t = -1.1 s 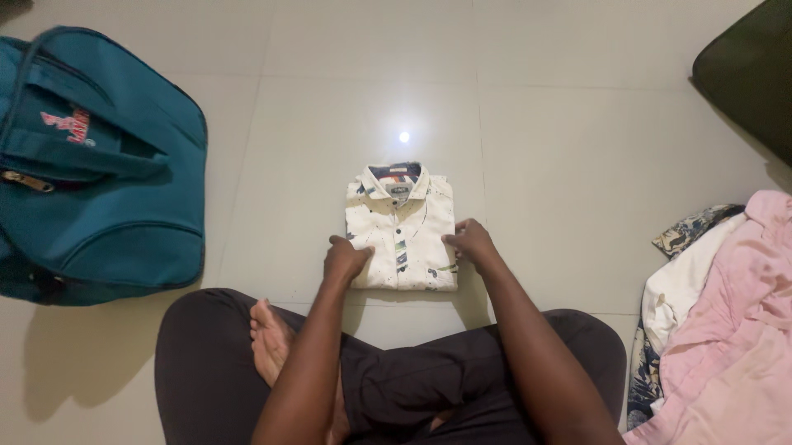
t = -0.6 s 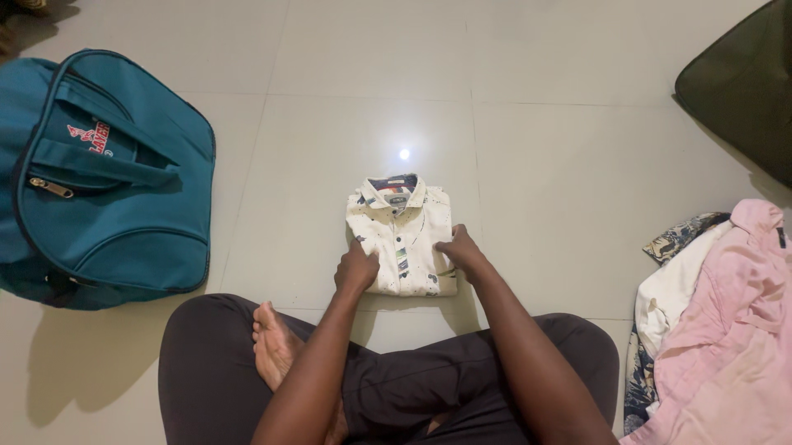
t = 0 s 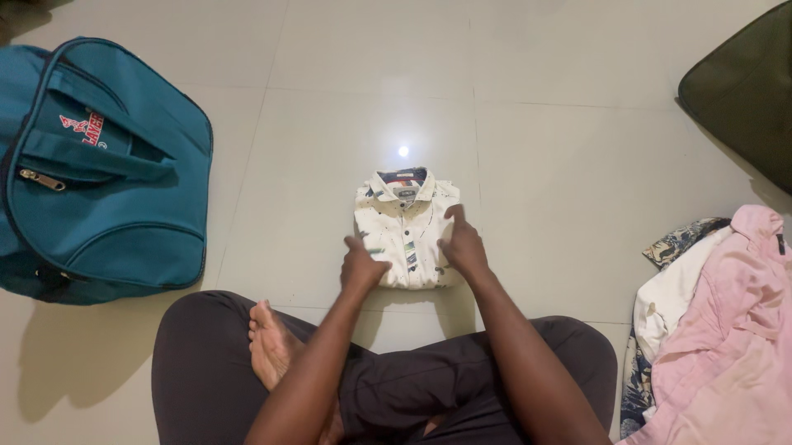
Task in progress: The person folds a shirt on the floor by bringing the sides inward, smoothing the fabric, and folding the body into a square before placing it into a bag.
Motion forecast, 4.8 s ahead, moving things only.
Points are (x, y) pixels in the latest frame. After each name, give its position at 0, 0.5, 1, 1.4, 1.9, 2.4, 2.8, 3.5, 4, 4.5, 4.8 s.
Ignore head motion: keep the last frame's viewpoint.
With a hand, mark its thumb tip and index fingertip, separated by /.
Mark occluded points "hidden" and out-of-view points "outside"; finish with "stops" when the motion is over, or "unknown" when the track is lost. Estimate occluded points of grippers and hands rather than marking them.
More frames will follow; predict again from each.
cream patterned shirt: (407, 232) (406, 226) (413, 234) (415, 232) (415, 226) (451, 222) (518, 208) (558, 250) (351, 217) (333, 227) (329, 228)
teal duffel bag: (101, 173) (101, 173) (101, 173) (70, 186) (104, 168) (191, 163) (260, 152) (353, 224) (357, 235) stops
left hand: (390, 266)/(355, 246) (433, 291)/(431, 265) (244, 195)/(226, 178) (135, 142)/(85, 121) (216, 158)/(183, 136) (278, 180)/(279, 184) (304, 215)/(308, 195) (308, 337)/(319, 312) (308, 346)/(315, 327) stops
right hand: (440, 242)/(450, 220) (406, 242)/(422, 236) (416, 242)/(430, 237) (417, 242)/(433, 237) (415, 238)/(435, 229) (458, 224)/(472, 229) (520, 212)/(534, 222) (573, 237)/(559, 226) (377, 231)/(369, 215) (352, 230)/(348, 217) (342, 230)/(339, 217)

